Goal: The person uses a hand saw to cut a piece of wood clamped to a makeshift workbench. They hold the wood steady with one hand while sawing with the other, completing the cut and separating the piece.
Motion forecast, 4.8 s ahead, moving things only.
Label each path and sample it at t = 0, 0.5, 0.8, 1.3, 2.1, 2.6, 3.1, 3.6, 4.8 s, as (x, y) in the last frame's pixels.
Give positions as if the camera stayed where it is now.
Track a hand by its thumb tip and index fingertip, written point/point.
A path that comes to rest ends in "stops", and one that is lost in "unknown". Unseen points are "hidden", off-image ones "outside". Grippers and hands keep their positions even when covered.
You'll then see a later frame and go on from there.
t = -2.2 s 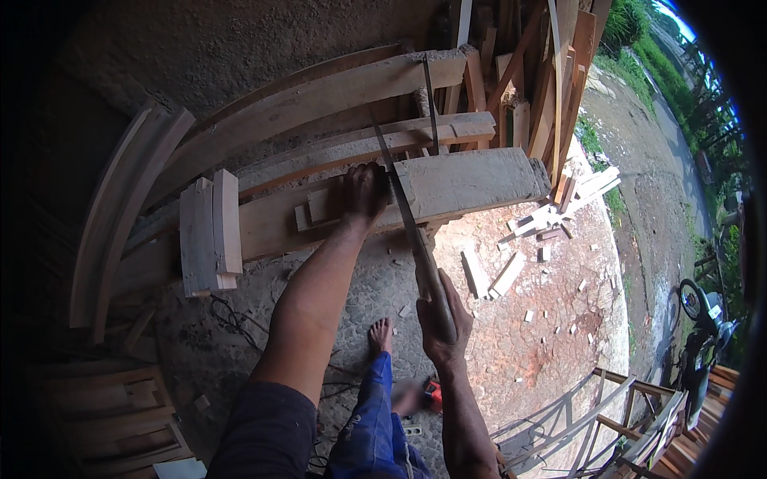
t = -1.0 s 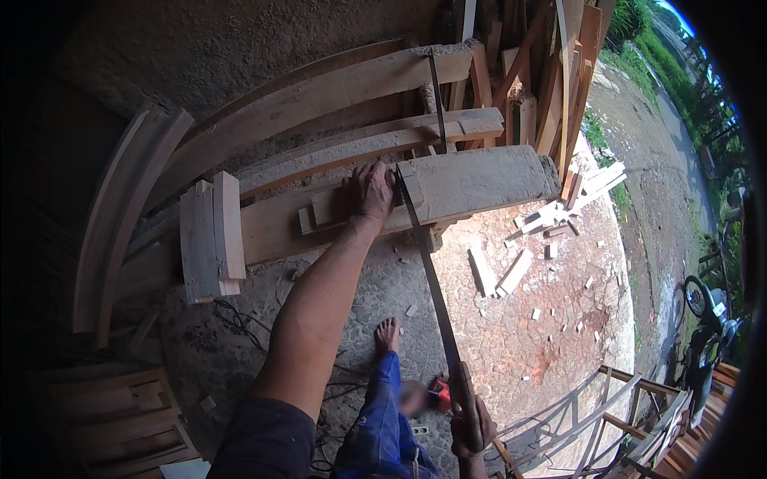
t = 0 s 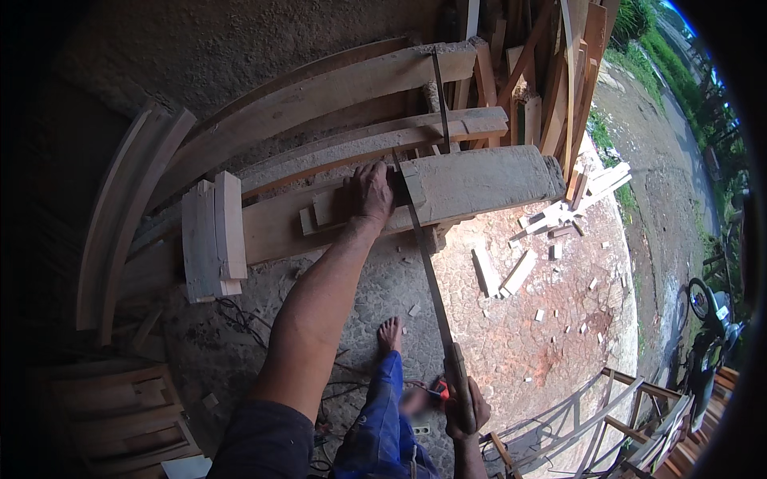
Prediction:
hand saw: (436, 297) (434, 292) (424, 253) (465, 253) (429, 266) (435, 278) (494, 186) (531, 296) (449, 279)
short wood piece with notched ends: (354, 201) (352, 202) (351, 201) (358, 200) (356, 200) (357, 195) (358, 193) (389, 172) (354, 204)
left hand: (385, 183)/(384, 173) (379, 180)/(381, 175) (381, 183)/(380, 172) (389, 170)/(386, 173) (393, 188)/(380, 174) (393, 177)/(380, 169) (392, 165)/(382, 165) (408, 187)/(383, 156) (388, 202)/(380, 165)
right hand: (441, 391)/(465, 370) (441, 387)/(459, 368) (432, 330)/(454, 305) (466, 340)/(485, 318) (433, 347)/(455, 316) (440, 371)/(467, 340) (475, 352)/(534, 327) (508, 424)/(538, 403) (451, 389)/(483, 358)

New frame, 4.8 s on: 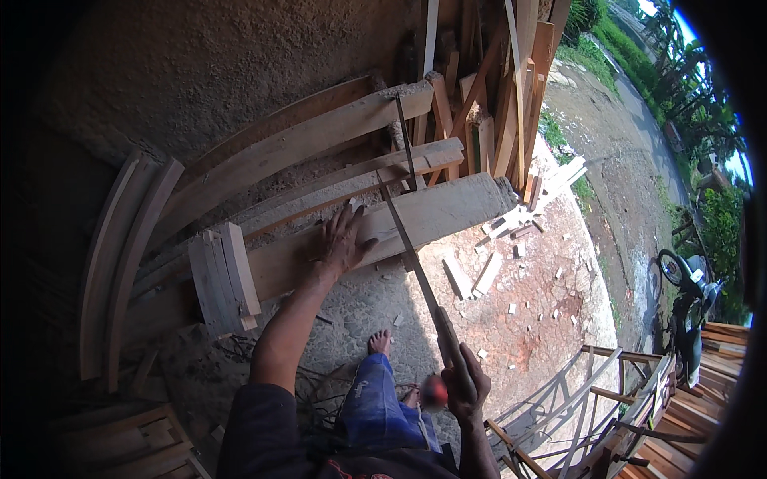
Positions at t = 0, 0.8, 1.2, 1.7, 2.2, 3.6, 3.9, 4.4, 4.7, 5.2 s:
hand saw: (428, 293) (423, 296) (426, 294) (424, 291) (420, 275) (422, 293) (421, 290) (423, 302) (410, 257) (408, 254)
left hand: (371, 237)/(361, 208) (377, 213)/(370, 214) stops
right hand: (442, 373)/(462, 347) (441, 370)/(458, 344) (442, 368)/(460, 342) (444, 367)/(462, 340) (435, 343)/(451, 316) (438, 368)/(456, 344) (437, 361)/(455, 336) (440, 372)/(456, 349) (422, 318)/(437, 290) (419, 311)/(433, 285)

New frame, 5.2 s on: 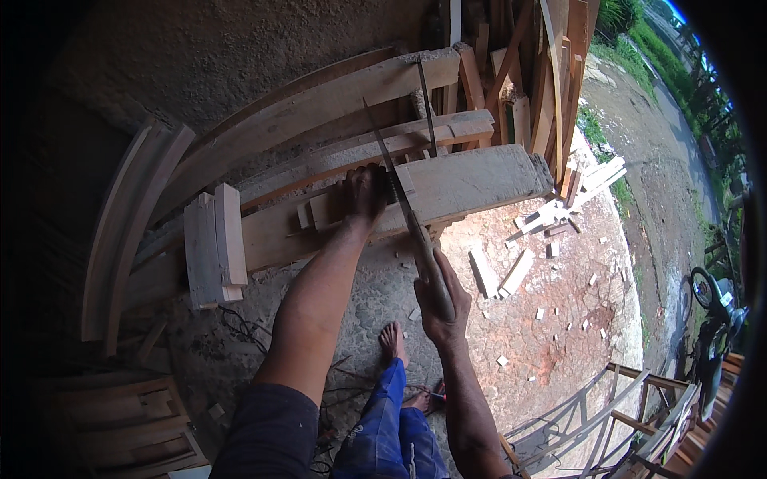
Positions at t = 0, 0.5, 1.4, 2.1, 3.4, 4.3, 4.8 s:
hand saw: (413, 225) (410, 221) (421, 253) (413, 239) (424, 258) (433, 269) (437, 288)
left hand: (380, 177)/(377, 176) (376, 179)/(373, 174) (377, 178)/(373, 177) (374, 181)/(371, 176) (367, 176)/(367, 174) (374, 222)/(364, 180) (368, 219)/(363, 187)
right hand: (422, 298)/(443, 267) (421, 295)/(439, 264) (432, 339)/(453, 312) (424, 314)/(444, 286) (439, 350)/(460, 323) (447, 371)/(475, 336) (449, 380)/(473, 340)

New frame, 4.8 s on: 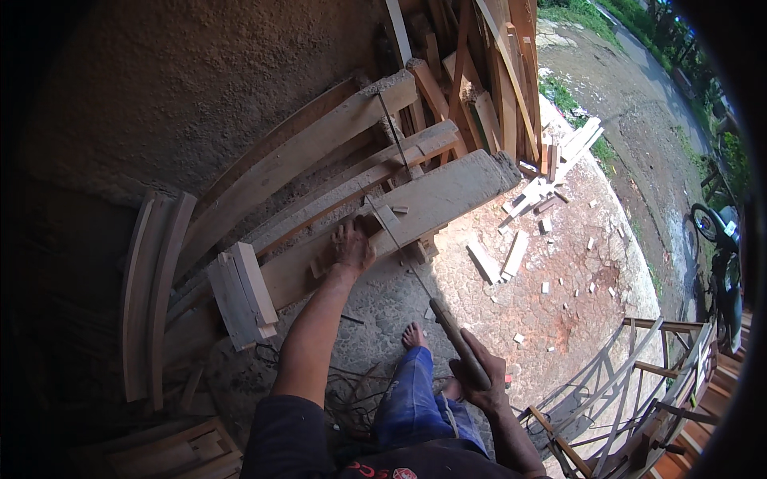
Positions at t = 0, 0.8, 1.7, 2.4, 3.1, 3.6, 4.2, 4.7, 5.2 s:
hand saw: (429, 296) (437, 312) (476, 269) (571, 241) (498, 215) (502, 297) (486, 274) (420, 287) (414, 283)
short wood piece with notched ends: (355, 241) (354, 239) (352, 239) (384, 243) (382, 239) (400, 255) (373, 236) (363, 243) (359, 240)
left hand: (368, 245)/(358, 218) (368, 246)/(357, 221) (373, 245)/(360, 211) (416, 263)/(409, 220) (413, 257)/(410, 218) (412, 274)/(407, 231) (386, 235)/(381, 221) (383, 232)/(377, 228) (374, 237)/(367, 223)
right hand: (452, 365)/(464, 331) (460, 376)/(471, 343) (540, 401)/(527, 348) (468, 273)/(474, 264) (437, 267)/(447, 256) (465, 354)/(471, 350) (450, 371)/(495, 343) (424, 352)/(443, 323) (418, 361)/(437, 328)

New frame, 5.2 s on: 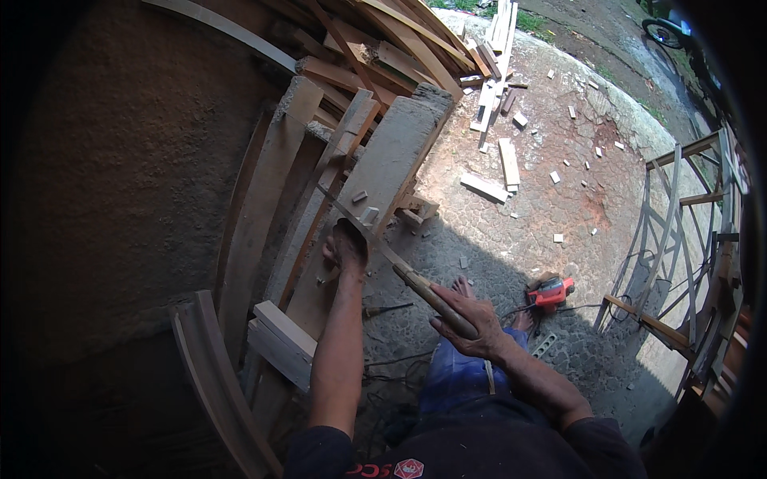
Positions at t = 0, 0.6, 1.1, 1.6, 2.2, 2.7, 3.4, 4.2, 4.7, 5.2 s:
hand saw: (393, 260) (396, 257) (396, 260) (477, 240) (573, 253) (582, 286) (534, 258) (567, 230) (475, 223) (397, 255)
short wood piece with notched ends: (350, 243) (347, 239) (346, 243) (351, 236) (412, 203) (489, 208) (471, 193) stops
short rectangular wood block: (286, 329) (286, 329) (286, 329) (286, 329) (286, 329) (286, 329) (278, 325) (319, 262) (331, 247) (333, 256)
left hand: (360, 232)/(348, 224) (361, 232)/(347, 225) (359, 230)/(346, 225) (361, 231)/(346, 220) (407, 189)/(387, 186) (463, 197)/(463, 201) (306, 328)/(289, 334) (334, 279)/(307, 268) (350, 249)/(322, 232) (344, 221)/(335, 218)
right hand: (438, 327)/(437, 289) (439, 328)/(439, 286) (442, 330)/(441, 288) (511, 322)/(525, 283) (582, 321)/(591, 297) (590, 336)/(598, 317) (561, 278)/(557, 283) (577, 292)/(590, 266) (525, 312)/(538, 274) (463, 320)/(464, 283)

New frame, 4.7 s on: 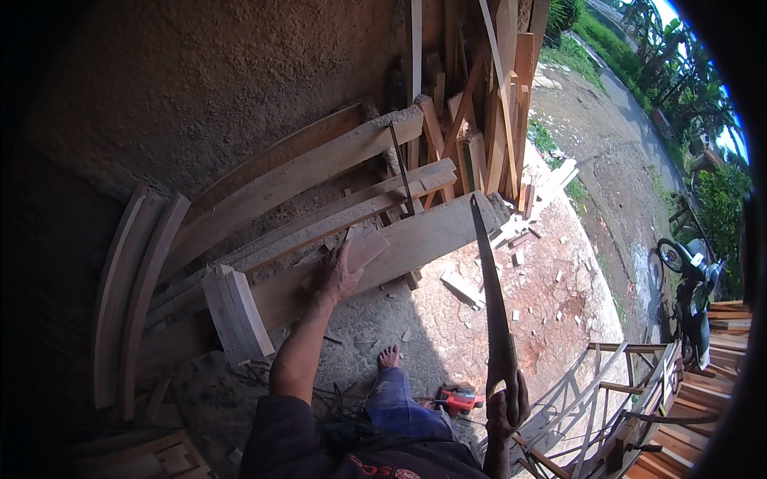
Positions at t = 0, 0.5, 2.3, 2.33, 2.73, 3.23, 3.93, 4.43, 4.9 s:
hand saw: (497, 317) (425, 305) (421, 308) (422, 309) (422, 308) (419, 302) (423, 311) (426, 315) (416, 300)
left hand: (360, 270)/(348, 240) (376, 247)/(369, 238) (377, 240)/(370, 241) (377, 242)/(371, 242) (376, 239)/(370, 239) stops
right hand: (500, 393)/(518, 372) (451, 380)/(466, 353) (444, 370)/(455, 345) (442, 368)/(453, 344) (441, 366)/(453, 342) (438, 361)/(451, 337) (446, 373)/(459, 348) (446, 378)/(458, 354) (437, 356)/(447, 335)

